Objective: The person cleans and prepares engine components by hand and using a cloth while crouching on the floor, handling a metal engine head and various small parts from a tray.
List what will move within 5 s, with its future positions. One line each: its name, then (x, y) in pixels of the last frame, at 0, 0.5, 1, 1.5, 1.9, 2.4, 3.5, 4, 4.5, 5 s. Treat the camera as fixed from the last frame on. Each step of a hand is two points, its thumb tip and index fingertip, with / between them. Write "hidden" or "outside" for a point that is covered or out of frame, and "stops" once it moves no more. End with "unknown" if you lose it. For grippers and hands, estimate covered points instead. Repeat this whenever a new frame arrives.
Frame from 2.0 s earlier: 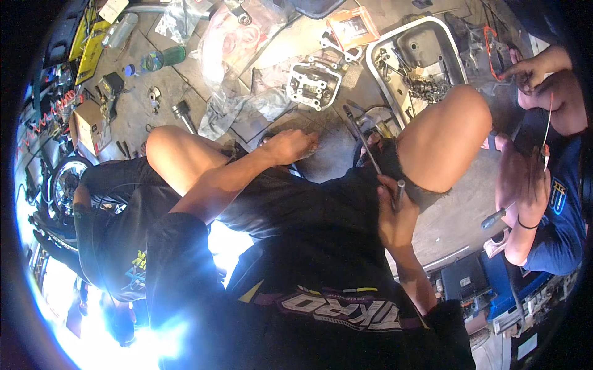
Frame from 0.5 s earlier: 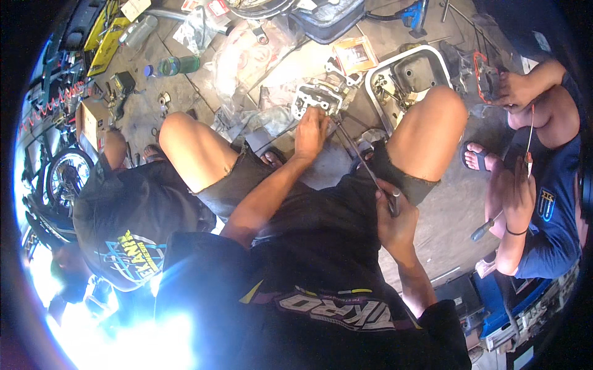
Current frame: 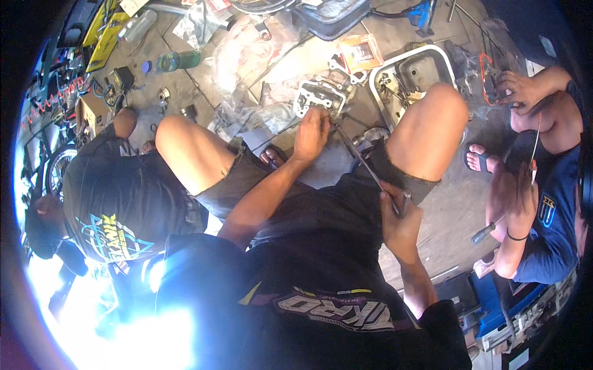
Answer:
metal engine cylinder head: (320, 98) (320, 98) (324, 98) (324, 91) (323, 94) (323, 96) (321, 94) (318, 95) (317, 95) (257, 97)
T-handle socket wrench: (362, 161) (364, 158) (365, 154) (367, 140) (355, 139) (355, 152) (365, 141) (364, 159) (350, 191) (326, 172)
left hand: (326, 120)/(322, 115) (329, 116)/(325, 112) (319, 84)/(317, 82) (315, 85)/(313, 83) (316, 93)/(315, 86) (318, 101)/(318, 92) (312, 89)/(311, 82) (310, 80)/(308, 77) (315, 118)/(325, 86) (255, 130)/(250, 83)
right hand: (385, 193)/(384, 185) (387, 193)/(387, 184) (388, 184)/(387, 176) (391, 166)/(391, 158) (377, 180)/(380, 171) (371, 202)/(371, 194) (397, 174)/(393, 174) (382, 187)/(381, 182) (346, 218)/(342, 202) (339, 240)/(325, 226)

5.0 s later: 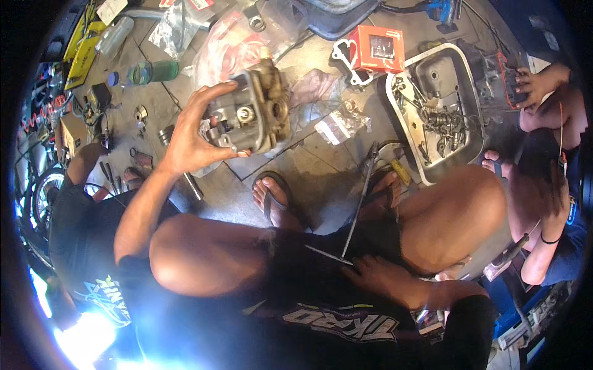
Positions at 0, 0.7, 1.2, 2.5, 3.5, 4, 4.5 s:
metal engine cylinder head: (246, 111) (246, 142) (267, 149) (254, 138) (278, 127) (306, 119) (313, 116)
pinkish cloth rag: (313, 88) (313, 88) (317, 91) (313, 98) (320, 102) (337, 101) (261, 111)
small valve spring with retainer: (245, 115) (261, 134) (273, 149) (261, 134) (287, 124) (320, 121) (326, 120)
left hand: (246, 156)/(236, 93) (260, 175)/(243, 143) (282, 184)/(258, 143) (272, 165)/(247, 128) (292, 155)/(277, 119) (309, 147)/(308, 102) (315, 144)/(314, 100)
right hand: (359, 279)/(340, 264) (318, 118)/(313, 104) (331, 114)/(325, 102) (334, 117)/(332, 109) (329, 113)/(327, 108) (336, 111)/(337, 106) (343, 112)/(335, 97)

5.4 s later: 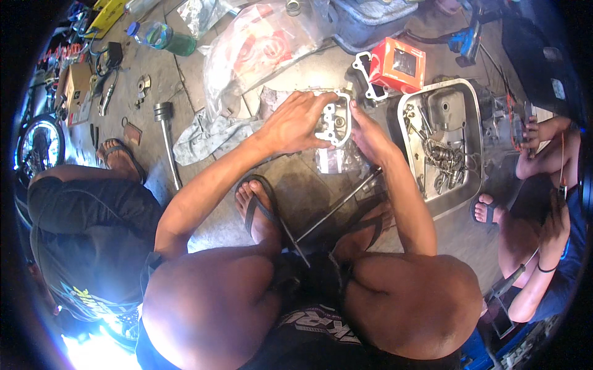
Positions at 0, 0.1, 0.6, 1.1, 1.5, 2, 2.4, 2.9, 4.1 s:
metal engine cylinder head: (328, 118) (325, 120) (326, 117) (324, 116) (321, 114) (315, 115) (313, 115) (318, 116) (311, 108)
T-handle socket wrench: (337, 207) (337, 207) (337, 207) (337, 207) (337, 207) (337, 207) (337, 207) (337, 207) (425, 138)
small valve spring with retainer: (339, 122) (337, 124) (336, 123) (333, 120) (333, 119) (329, 118) (327, 118) hidden hidden
left hand: (326, 145)/(333, 99) (323, 146)/(332, 102) (319, 144)/(332, 104) (319, 143)/(330, 106) (323, 140)/(330, 111) (316, 141)/(326, 99) (316, 142)/(328, 108) (324, 146)/(334, 110) (342, 143)/(349, 96)
right hand: (352, 102)/(339, 103) (349, 104)/(337, 103) (348, 104)/(338, 103) (346, 101)/(341, 100) (345, 99)/(339, 101) (333, 117)/(339, 102) (327, 125)/(341, 104) (353, 197)/(347, 184) (421, 141)/(427, 139)

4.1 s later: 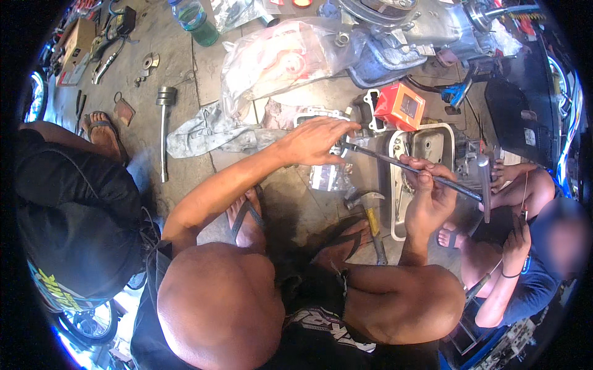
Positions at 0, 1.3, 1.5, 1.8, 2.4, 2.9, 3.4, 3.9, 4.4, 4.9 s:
T-handle socket wrench: (412, 169) (410, 165) (406, 154) (401, 167) (401, 167) (402, 169) (397, 170) (401, 173) (413, 163) (341, 80)
claw hammer with yellow and black handle: (373, 224) (364, 203) (374, 215) (494, 262) (504, 268) (516, 272) (503, 251) (512, 303) (449, 297) hidden
left hand: (343, 164)/(357, 125) (349, 153)/(352, 144) (349, 153)/(351, 145) (348, 153)/(351, 145) (349, 155)/(350, 147) (345, 152)/(353, 147) (346, 155)/(352, 147) (350, 154)/(355, 145) (348, 147)/(353, 141) (350, 124)/(349, 126)
right hand: (419, 171)/(424, 170) (365, 216)/(377, 204) (390, 223)/(403, 212) (498, 254)/(502, 238) (500, 271)/(540, 252) (505, 269)/(528, 256) (500, 251)/(524, 220) (544, 270)/(555, 253) (449, 293)/(450, 287) (379, 275)/(382, 277)

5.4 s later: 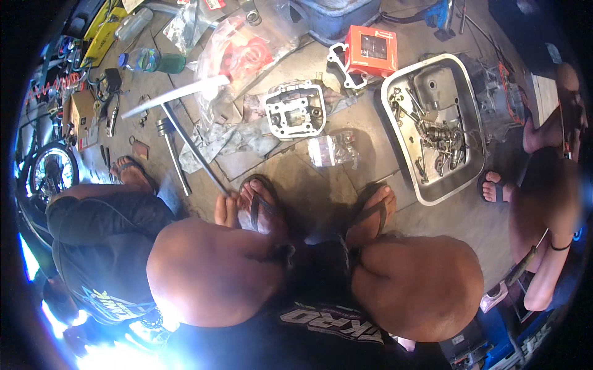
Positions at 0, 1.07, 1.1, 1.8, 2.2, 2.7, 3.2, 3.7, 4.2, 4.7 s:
T-handle socket wrench: (193, 148) (221, 165) stops
small valve spring with retainer: (316, 113) (300, 114) (303, 114) (290, 170) hidden hidden hidden hidden hidden hidden
left hand: (231, 190)/(234, 191) (236, 197)/(231, 195) (235, 198)/(230, 196) (315, 174)/(319, 162) (312, 184)/(314, 178) (311, 182)/(313, 178) (306, 180)/(305, 177) (308, 183)/(307, 179) (313, 198)/(314, 189) (323, 198)/(326, 189)
right hand: (367, 281)/(365, 272) (324, 126)/(323, 109) (322, 125)/(321, 107) (319, 184)/(310, 162) (344, 124)/(326, 120) (335, 119)/(340, 116) (325, 115)/(330, 112) (326, 112)/(329, 108) (344, 112)/(340, 108) (330, 116)/(331, 98)

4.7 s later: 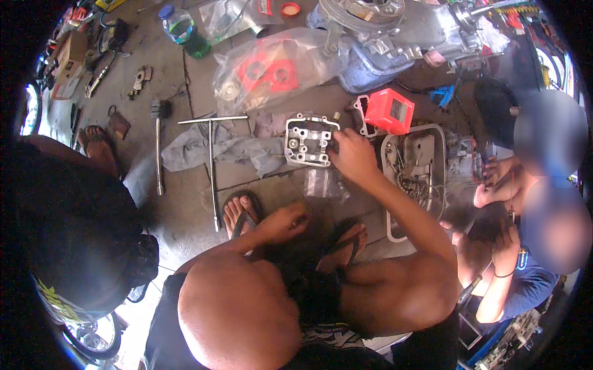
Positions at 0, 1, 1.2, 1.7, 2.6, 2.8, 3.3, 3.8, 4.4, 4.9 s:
left hand: (305, 226)/(308, 217) (299, 217)/(300, 211) (292, 214)/(293, 209) (296, 217)/(297, 212) (307, 207)/(307, 211) (306, 209)/(305, 213) (284, 203)/(285, 206) (281, 206)/(280, 213) (290, 206)/(290, 206) (277, 205)/(273, 206)
right hand: (332, 153)/(335, 138) (322, 147)/(325, 145) (316, 144)/(319, 142) (320, 143)/(321, 142) (313, 218)/(315, 208) (314, 213)/(315, 205) (355, 161)/(354, 153) (332, 171)/(328, 162) (351, 167)/(343, 156) (355, 181)/(356, 174)

